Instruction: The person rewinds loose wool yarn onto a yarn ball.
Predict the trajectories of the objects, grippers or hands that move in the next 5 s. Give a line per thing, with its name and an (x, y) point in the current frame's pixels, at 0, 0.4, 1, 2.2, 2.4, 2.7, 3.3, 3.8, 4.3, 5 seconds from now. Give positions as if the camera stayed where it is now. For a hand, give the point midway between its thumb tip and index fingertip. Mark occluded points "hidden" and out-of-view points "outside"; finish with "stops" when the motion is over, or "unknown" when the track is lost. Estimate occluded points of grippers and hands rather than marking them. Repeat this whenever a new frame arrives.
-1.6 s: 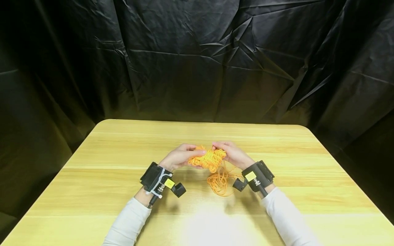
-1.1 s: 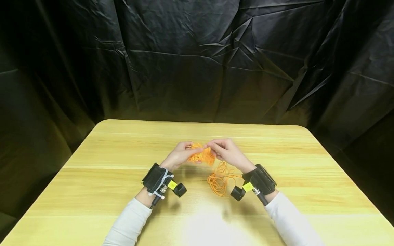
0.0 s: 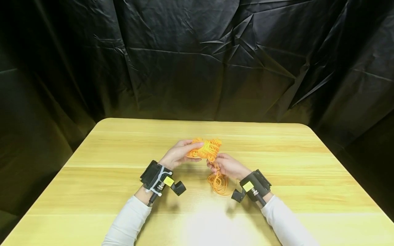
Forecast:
orange yarn ball: (206, 149) (208, 155) (202, 153) (205, 151) (207, 154) (206, 154) (199, 141) (205, 147) (208, 157) (199, 144)
left hand: (199, 145) (201, 152) (196, 148) (198, 148) (200, 151) (199, 151) (192, 138) (198, 142) (202, 153) (192, 139)
right hand: (205, 163) (209, 151) (203, 148) (210, 161) (211, 153) (209, 141) (192, 163) (199, 164) (208, 147) (196, 154)

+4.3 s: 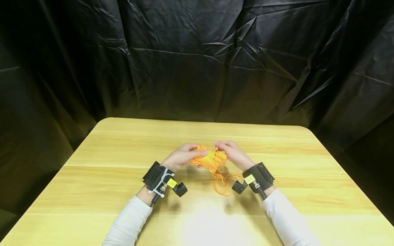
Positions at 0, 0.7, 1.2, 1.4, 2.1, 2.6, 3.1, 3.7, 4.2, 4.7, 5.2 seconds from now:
orange yarn ball: (209, 158) (200, 145) (198, 138) (200, 139) (208, 160) (202, 154) (200, 141) (201, 146) (206, 159) (201, 156) (199, 146)
left hand: (203, 153) (194, 140) (192, 135) (194, 136) (203, 157) (201, 152) (194, 138) (195, 139) (201, 155) (198, 150) (196, 143)
right hand: (210, 148) (198, 155) (199, 174) (204, 169) (215, 139) (203, 142) (192, 170) (207, 163) (208, 145) (203, 143) (203, 145)

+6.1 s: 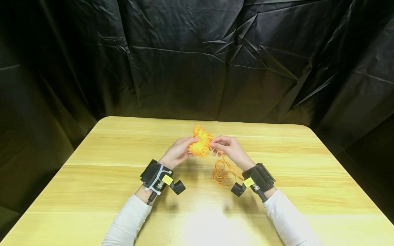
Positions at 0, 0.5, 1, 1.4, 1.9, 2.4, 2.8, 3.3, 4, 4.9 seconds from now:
orange yarn ball: (201, 141) (204, 140) (199, 136) (198, 138) (208, 153) (211, 151) (205, 141) (200, 139) (212, 156) (206, 142)
left hand: (196, 140) (198, 138) (193, 134) (192, 136) (204, 150) (204, 148) (198, 137) (195, 136) (206, 151) (199, 139)
right hand: (206, 145) (203, 149) (190, 158) (199, 150) (212, 131) (211, 142) (204, 156) (204, 152) (214, 127) (204, 160)

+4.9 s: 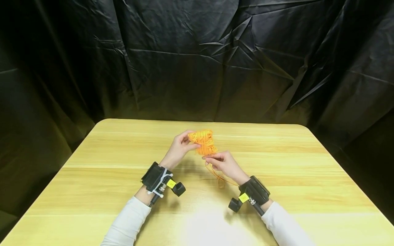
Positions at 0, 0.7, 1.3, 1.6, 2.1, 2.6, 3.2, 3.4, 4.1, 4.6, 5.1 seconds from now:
orange yarn ball: (204, 142) (205, 153) (211, 157) (209, 150) (203, 140) (205, 152) (212, 158) (212, 155) (203, 140) (202, 142) (210, 159)
left hand: (196, 140) (200, 149) (205, 153) (202, 146) (195, 138) (199, 148) (206, 154) (205, 150) (196, 138) (195, 140) (203, 154)
right hand: (201, 160) (206, 146) (210, 148) (208, 158) (201, 158) (205, 145) (211, 139) (212, 147) (198, 161) (200, 155) (209, 135)

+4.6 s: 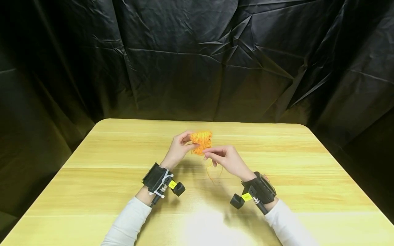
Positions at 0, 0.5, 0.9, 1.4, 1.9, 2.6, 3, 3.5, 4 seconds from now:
orange yarn ball: (201, 142) (210, 158) (211, 153) (205, 139) (198, 136) (207, 151) (211, 155) (207, 146) (207, 150)
left hand: (195, 140) (203, 154) (203, 148) (195, 136) (190, 134) (200, 147) (203, 150) (198, 141) (198, 145)
right hand: (199, 154) (208, 135) (211, 141) (198, 153) (197, 153) (208, 136) (210, 136) (211, 145) (206, 151)

